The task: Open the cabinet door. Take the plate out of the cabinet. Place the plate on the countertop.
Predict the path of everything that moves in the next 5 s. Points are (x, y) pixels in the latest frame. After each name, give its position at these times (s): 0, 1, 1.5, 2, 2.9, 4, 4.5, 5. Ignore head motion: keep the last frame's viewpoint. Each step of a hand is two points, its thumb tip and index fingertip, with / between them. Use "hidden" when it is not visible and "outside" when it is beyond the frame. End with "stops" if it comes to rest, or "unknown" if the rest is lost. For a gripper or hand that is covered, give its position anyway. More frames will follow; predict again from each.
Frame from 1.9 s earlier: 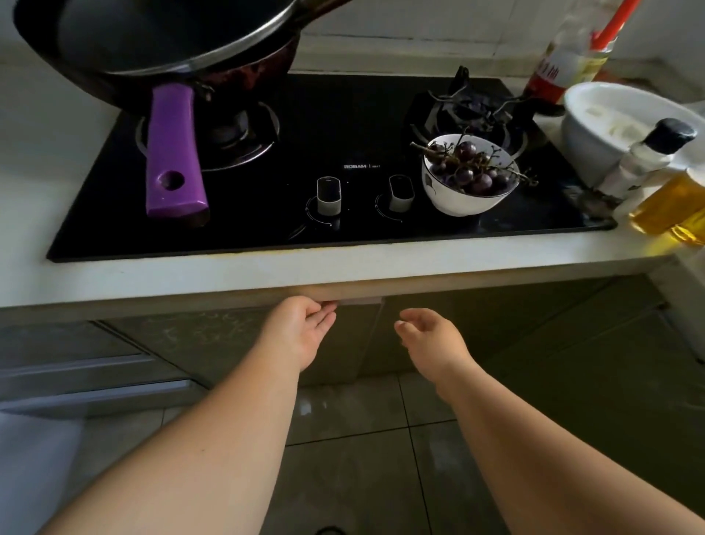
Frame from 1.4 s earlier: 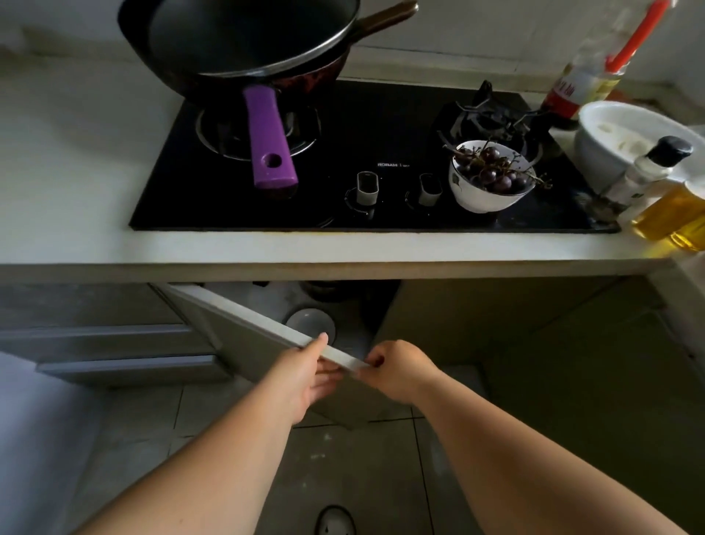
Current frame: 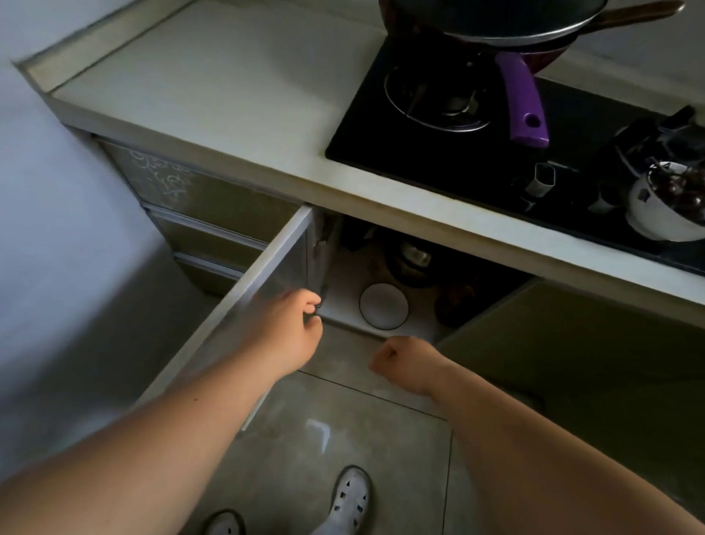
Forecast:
white plate with dark rim: (383, 306) (383, 306) (384, 307) (383, 310) (390, 322) (192, 151) (225, 96) (263, 79)
left hand: (315, 311)/(317, 291) (345, 328)/(345, 327) (336, 323)/(340, 324) (337, 327)/(340, 327) (346, 324)/(351, 313) (68, 156)/(100, 146) (162, 113)/(167, 90) (208, 86)/(224, 72)
right hand: (370, 359)/(375, 362) (390, 334)/(395, 334) (389, 329)/(387, 334) (390, 332)/(390, 332) (429, 352)/(422, 337) (262, 180)/(254, 187) (290, 120)/(279, 107) (309, 97)/(300, 92)

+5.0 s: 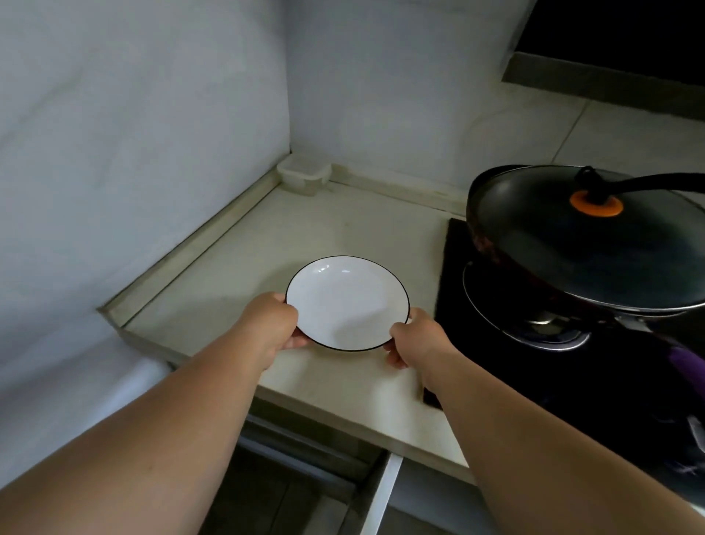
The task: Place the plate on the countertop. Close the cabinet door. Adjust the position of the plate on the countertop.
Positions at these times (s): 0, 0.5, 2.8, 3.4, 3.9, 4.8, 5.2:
olive cabinet door with silver edge: (372, 502) (372, 502) outside (463, 503) (461, 503) (434, 489) (434, 489)
left hand: (291, 320)/(307, 301) (294, 313)/(301, 294) outside outside/(557, 515) outside/(546, 532) (312, 376)/(319, 359) (289, 275)/(281, 265)
right hand: (401, 331)/(389, 321) (397, 329)/(387, 321) outside outside outside (472, 430)/(452, 394) (397, 318)/(418, 307)

